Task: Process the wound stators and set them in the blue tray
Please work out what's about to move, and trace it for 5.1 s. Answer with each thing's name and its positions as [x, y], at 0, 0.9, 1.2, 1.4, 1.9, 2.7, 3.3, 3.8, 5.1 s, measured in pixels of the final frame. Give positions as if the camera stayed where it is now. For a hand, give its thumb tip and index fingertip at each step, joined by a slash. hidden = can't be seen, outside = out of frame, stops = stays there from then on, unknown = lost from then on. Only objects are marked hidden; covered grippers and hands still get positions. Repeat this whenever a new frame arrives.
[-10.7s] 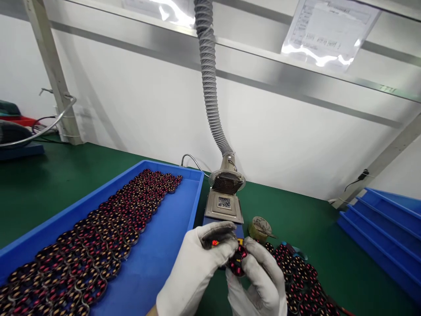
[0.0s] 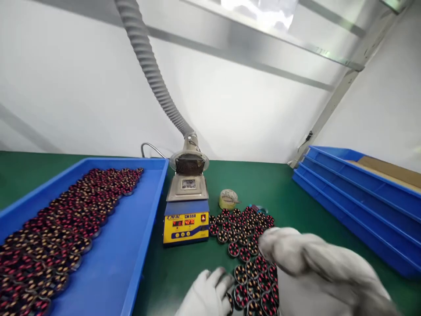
wound stator with copper coils: hidden [171, 230] [175, 244] [175, 231] [162, 222] [162, 221] [159, 225] [160, 226] [163, 230]
left hand: [228, 297]/[229, 296] [173, 245]/[179, 217] [176, 241]/[182, 231] [164, 230]/[173, 223] [149, 220]/[160, 218] [156, 218]/[156, 208] [149, 216]/[148, 217] [163, 230]/[168, 221] [153, 214]/[155, 206]
right hand: [345, 298]/[305, 258] [170, 250]/[182, 216] [188, 225]/[188, 230] [222, 204]/[218, 202] [169, 224]/[170, 207] [170, 220]/[169, 206] [166, 223]/[168, 210] [174, 217]/[164, 211] [173, 236]/[168, 230]

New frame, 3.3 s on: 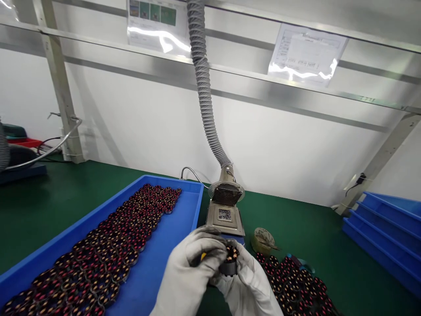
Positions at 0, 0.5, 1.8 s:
wound stator with copper coils: [228, 259] [233, 261] [234, 266]
left hand: [220, 247]/[224, 249] [241, 268]/[242, 258] [229, 248]/[223, 238]
right hand: [235, 259]/[229, 243] [245, 255]/[230, 245] [233, 274]/[246, 269]

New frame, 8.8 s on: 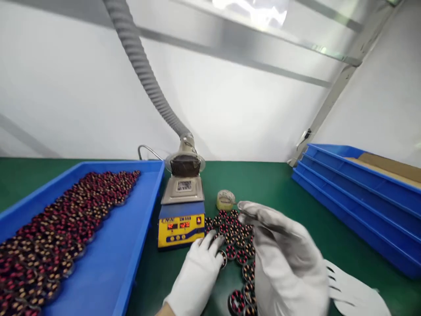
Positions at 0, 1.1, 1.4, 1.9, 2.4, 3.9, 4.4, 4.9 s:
wound stator with copper coils: hidden [174, 227] [173, 238] [174, 227] [171, 224] [163, 230] [157, 241] [170, 226]
left hand: [210, 247]/[221, 248] [167, 231]/[173, 213] [167, 235]/[180, 224] [165, 232]/[174, 214] [159, 236]/[160, 207] [140, 222]/[138, 209] [139, 222]/[141, 225] [121, 228]/[119, 230]
right hand: [255, 226]/[263, 214] [170, 239]/[182, 215] [177, 233]/[181, 232] [173, 232]/[176, 208] [183, 220]/[169, 213] [175, 222]/[155, 223] [178, 224]/[162, 228] [167, 238]/[179, 210]

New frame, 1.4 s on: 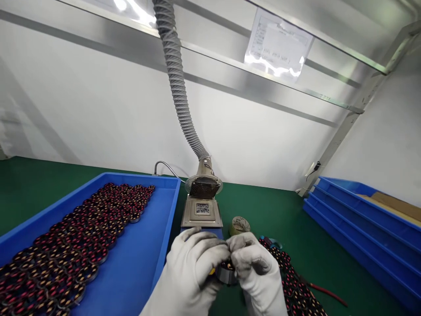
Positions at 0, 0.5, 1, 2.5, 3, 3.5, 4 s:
wound stator with copper coils: [226, 270] [225, 258] [225, 255] [220, 260] [211, 272] [219, 256] [211, 269]
left hand: [216, 265]/[231, 255] [214, 262]/[224, 243] [206, 266]/[210, 234] [194, 248]/[195, 235] [199, 249]/[199, 252] [189, 255]/[191, 257] [183, 240]/[187, 234]
right hand: [232, 265]/[235, 265] [231, 264]/[222, 236] [238, 252]/[219, 241] [233, 254]/[209, 251] [226, 255]/[208, 256] [221, 270]/[224, 239] [209, 280]/[220, 271]

